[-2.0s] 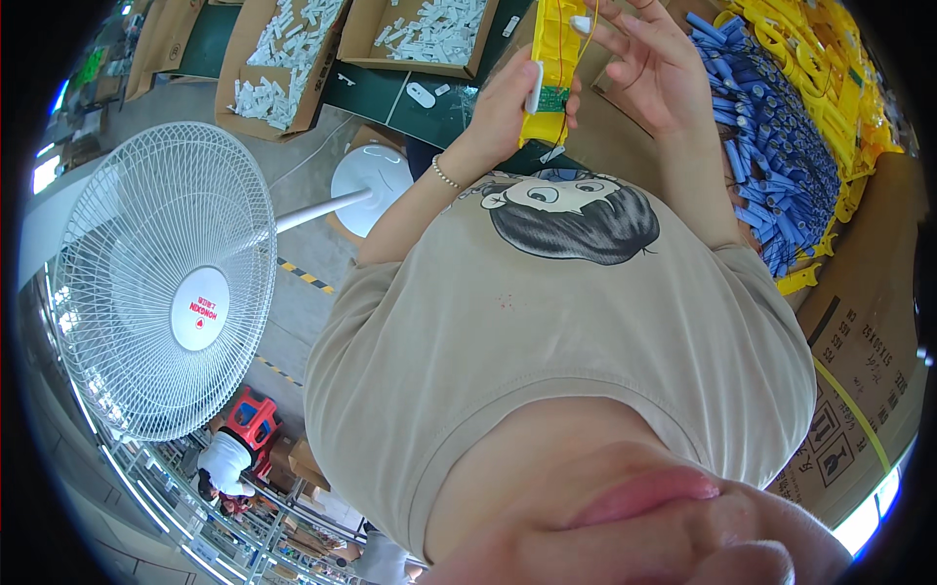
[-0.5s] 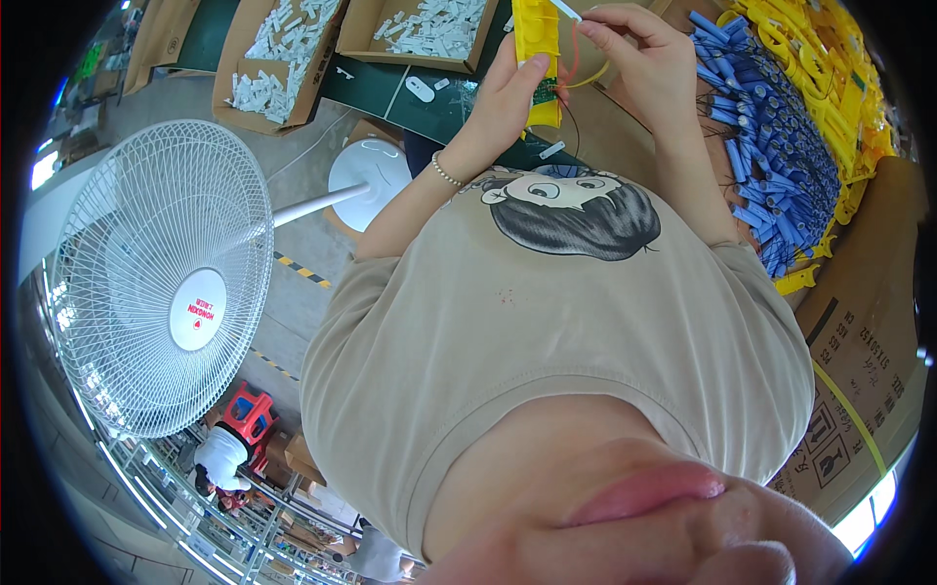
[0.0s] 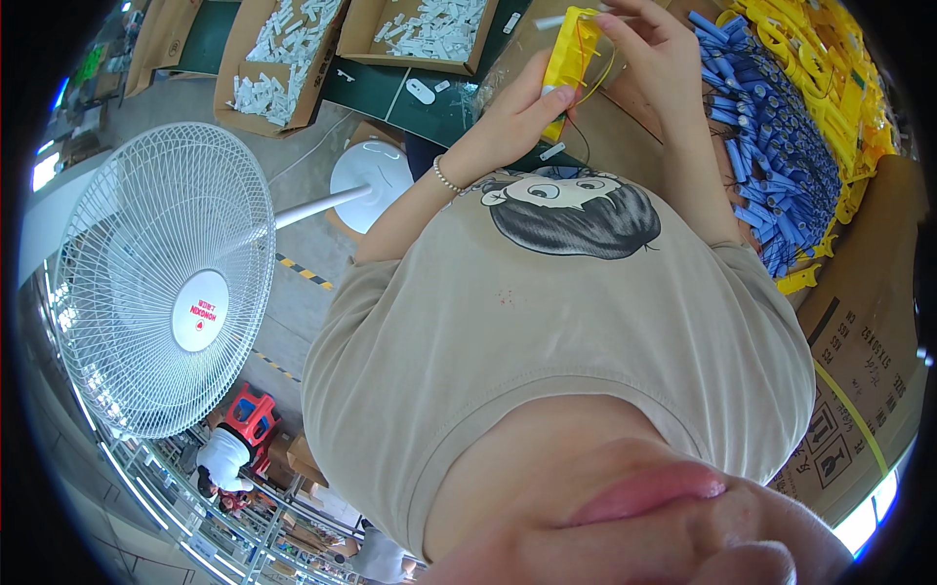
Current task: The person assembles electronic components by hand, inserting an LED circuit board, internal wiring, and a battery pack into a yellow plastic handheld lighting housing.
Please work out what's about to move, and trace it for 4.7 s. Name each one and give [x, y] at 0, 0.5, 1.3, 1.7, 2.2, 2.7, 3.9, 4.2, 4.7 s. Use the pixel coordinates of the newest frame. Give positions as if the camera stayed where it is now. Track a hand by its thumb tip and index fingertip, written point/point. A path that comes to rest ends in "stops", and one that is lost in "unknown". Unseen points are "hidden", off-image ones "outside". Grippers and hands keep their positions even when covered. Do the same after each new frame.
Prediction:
yellow plastic housing with circuit board: [565, 70] [564, 93] [525, 36] [530, 45] [517, 56] [539, 68] [518, 70] [392, 100] [388, 112]
blue cylindrical battery pack: hidden hidden hidden hidden hidden [663, 39] [514, 47] [380, 87] [379, 101]
white oblong plastic insert: [552, 22] [585, 35] hidden hidden hidden hidden hidden hidden hidden
left hand: [569, 92]/[580, 71] [566, 85]/[573, 61] [546, 65]/[529, 25] [541, 67]/[539, 41] [526, 68]/[528, 43] [543, 77]/[547, 47] [525, 76]/[529, 58] [389, 103]/[392, 85] [386, 112]/[390, 98]
right hand: [601, 26]/[601, 7] [601, 66]/[576, 17] [552, 56]/[547, 48] [549, 65]/[548, 60] [645, 69]/[647, 51] [665, 39]/[671, 31] [520, 39]/[526, 7] [431, 11]/[425, 4] [422, 29]/[421, 21]

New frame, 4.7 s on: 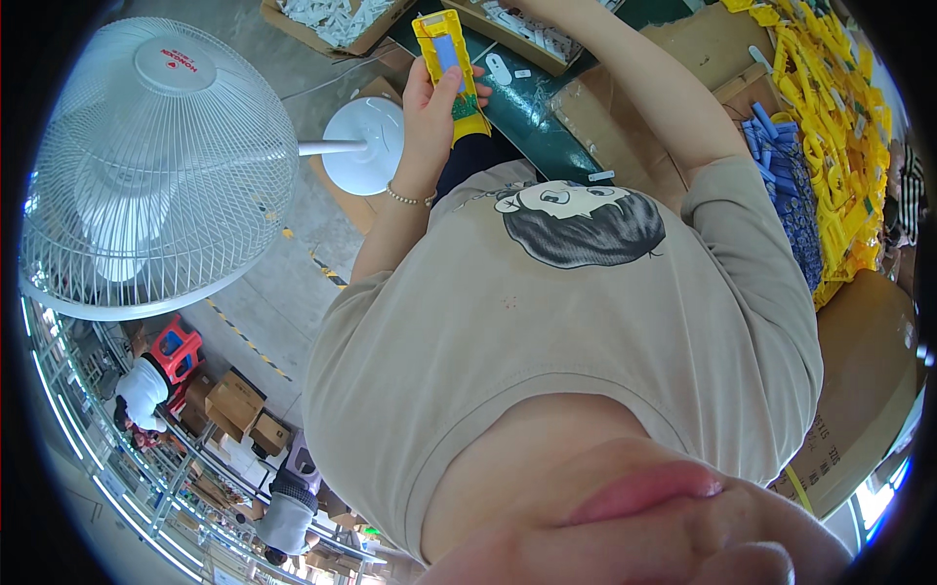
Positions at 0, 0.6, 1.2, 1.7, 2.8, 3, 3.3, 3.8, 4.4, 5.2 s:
yellow plastic housing with circuit board: [451, 70] [457, 65] [512, 34] [531, 37] [582, 104] [617, 53] [655, 13] outside outside hidden
blue cylindrical battery pack: [447, 56] [449, 46] [502, 21] [519, 18] [588, 80] [629, 42] [647, 15] outside outside hidden
yellow plastic housing with circuit board: hidden hidden hidden hidden hidden hidden hidden hidden [740, 0] [700, 59]
left hand: [451, 69]/[458, 57] [461, 60]/[465, 49] [543, 43]/[526, 13] [554, 42]/[543, 19] [595, 103]/[597, 95] [548, 97]/[556, 59] [533, 126]/[544, 98] [531, 124]/[546, 106] [528, 123]/[544, 111] [693, 51]/[719, 36]
right hand: [505, 6]/outside [518, 3]/outside [553, 37]/[540, 50] [586, 55]/[591, 52] [607, 45]/[604, 41] [660, 7]/[651, 16] outside [741, 14]/outside [738, 3]/outside [697, 85]/[654, 41]

